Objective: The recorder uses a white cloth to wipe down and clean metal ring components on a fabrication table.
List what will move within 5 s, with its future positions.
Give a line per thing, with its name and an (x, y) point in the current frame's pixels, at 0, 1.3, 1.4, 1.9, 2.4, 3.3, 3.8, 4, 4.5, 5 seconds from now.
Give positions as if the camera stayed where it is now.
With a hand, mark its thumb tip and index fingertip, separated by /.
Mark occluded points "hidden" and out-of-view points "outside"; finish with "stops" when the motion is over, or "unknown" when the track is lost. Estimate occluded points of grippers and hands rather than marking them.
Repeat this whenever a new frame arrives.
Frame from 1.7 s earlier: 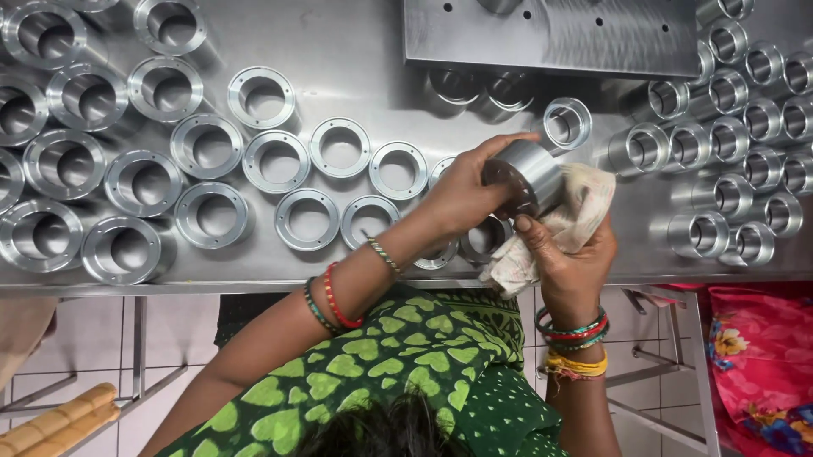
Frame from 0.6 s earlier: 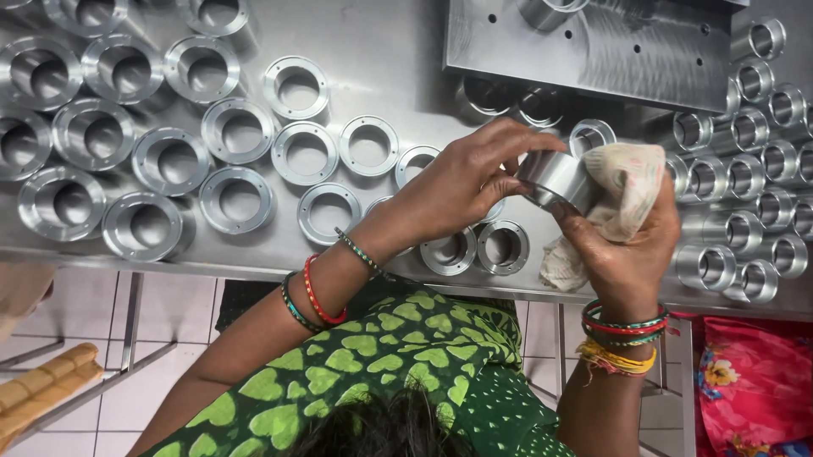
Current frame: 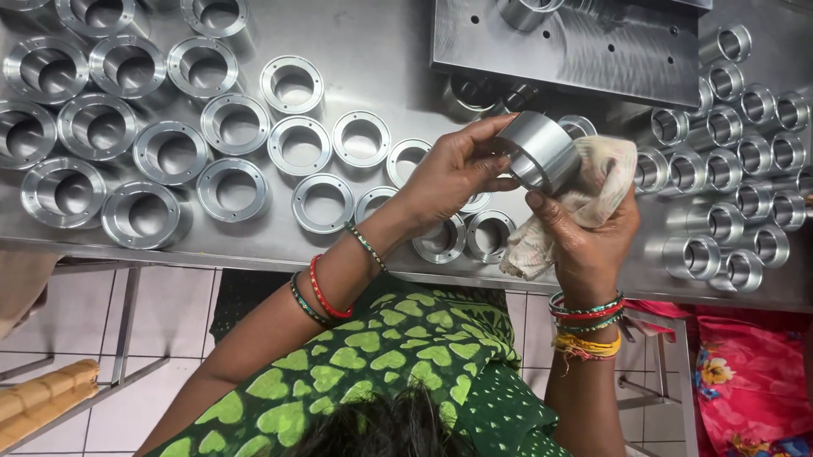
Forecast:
white cloth: (587, 197) (529, 210) (545, 192) (545, 191) (480, 180) (353, 103) (318, 46) (302, 32) (279, 12) (460, 115)
metal ring: (539, 152) (508, 177) (536, 156) (532, 158) (531, 131) (410, 16) outside outside outside outside
metal ring: (361, 140) (361, 140) (361, 140) (361, 140) (374, 76) outside outside outside outside outside
metal ring: (410, 164) (410, 164) (410, 164) (410, 164) (430, 97) outside outside outside outside outside
metal ring: (471, 197) (471, 197) (471, 197) (471, 197) (479, 127) (355, 40) outside outside outside outside
metal ring: (379, 209) (379, 209) (379, 209) (401, 177) (395, 155) (336, 9) outside outside outside outside
metal ring: (438, 237) (438, 237) (438, 237) (438, 237) (448, 190) (275, 148) stops
metal ring: (490, 236) (490, 236) (490, 236) (490, 236) (434, 208) (335, 158) (330, 113) (329, 104) (305, 105) (316, 119)
metal ring: (323, 203) (323, 203) (323, 203) (329, 161) hidden hidden hidden hidden hidden hidden
metal ring: (300, 146) (300, 146) (300, 146) (300, 146) (313, 99) hidden hidden hidden hidden hidden
metal ring: (292, 85) (292, 85) (292, 85) (292, 85) (292, 85) outside hidden hidden hidden hidden
left hand: (510, 165)/(523, 118) (478, 177)/(499, 144) (485, 175)/(531, 121) (415, 167)/(424, 135) (399, 150)/(412, 123) (324, 23)/outside outside outside outside (371, 24)/(407, 11)
right hand: (534, 195)/(582, 153) (484, 216)/(522, 180) (507, 192)/(554, 165) (539, 165)/(553, 154) (470, 202)/(476, 171) (339, 154)/(359, 95) (321, 115)/(316, 40) (316, 103)/(295, 26) (288, 100)/(270, 21) (444, 112)/(448, 80)

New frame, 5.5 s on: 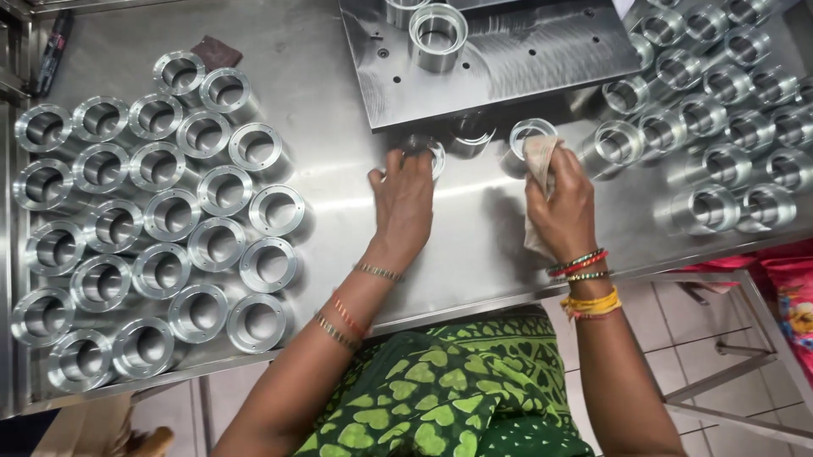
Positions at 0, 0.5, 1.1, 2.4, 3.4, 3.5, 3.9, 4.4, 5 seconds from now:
white cloth: (539, 178) (421, 242) (439, 278) (453, 247) (439, 243) (436, 249) (443, 242) (446, 242) (480, 235)
metal ring: (423, 159) (418, 273) (427, 270) (393, 253) (329, 296) stops
metal ring: (531, 141) (531, 141) (531, 141) (531, 141) (430, 231) (414, 256) (433, 263) (432, 264) (429, 233)
left hand: (415, 189)/(425, 149) (418, 299)/(411, 288) (428, 302)/(431, 281) (366, 250)/(361, 218) (434, 252)/(422, 237) (433, 268)/(434, 250) (440, 282)/(448, 266) (443, 288)/(440, 275) (407, 259)/(407, 222)
right hand: (531, 176)/(533, 157) (412, 264)/(413, 236) (429, 274)/(408, 246) (432, 256)/(434, 230) (458, 255)/(454, 224) (428, 257)/(433, 239) (458, 263)/(434, 231) (444, 257)/(432, 227) (447, 256)/(456, 209)

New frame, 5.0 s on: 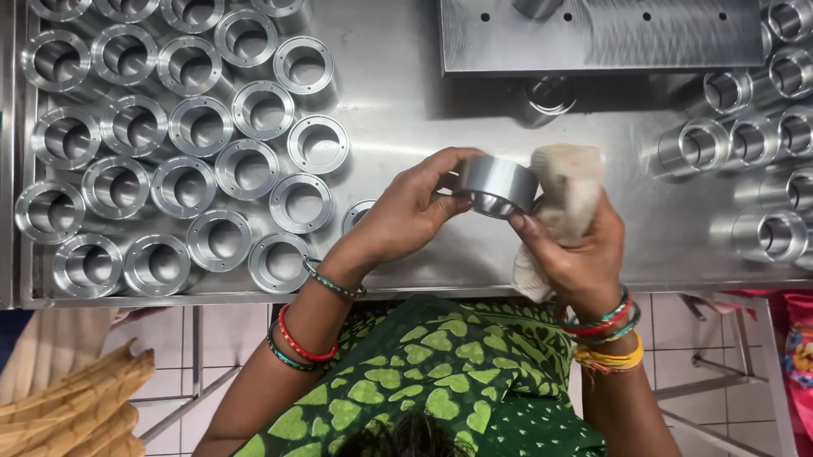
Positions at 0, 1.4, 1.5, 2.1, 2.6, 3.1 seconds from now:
white cloth: (561, 203) (599, 223) (592, 216) (506, 209) (537, 222) (539, 228)
metal ring: (497, 185) (379, 167) stops
metal ring: (547, 99) (507, 145) (499, 173) (476, 235) (494, 214) (481, 194)
left hand: (474, 208)/(485, 167) (506, 181)/(506, 165) (510, 209)/(507, 192) (501, 261)/(493, 254) (502, 255)/(493, 223) (481, 208)/(498, 151)
right hand: (516, 216)/(544, 168) (579, 208)/(597, 183) (576, 210)/(592, 184) (509, 241)/(495, 199) (522, 224)/(523, 190) (502, 233)/(526, 188)

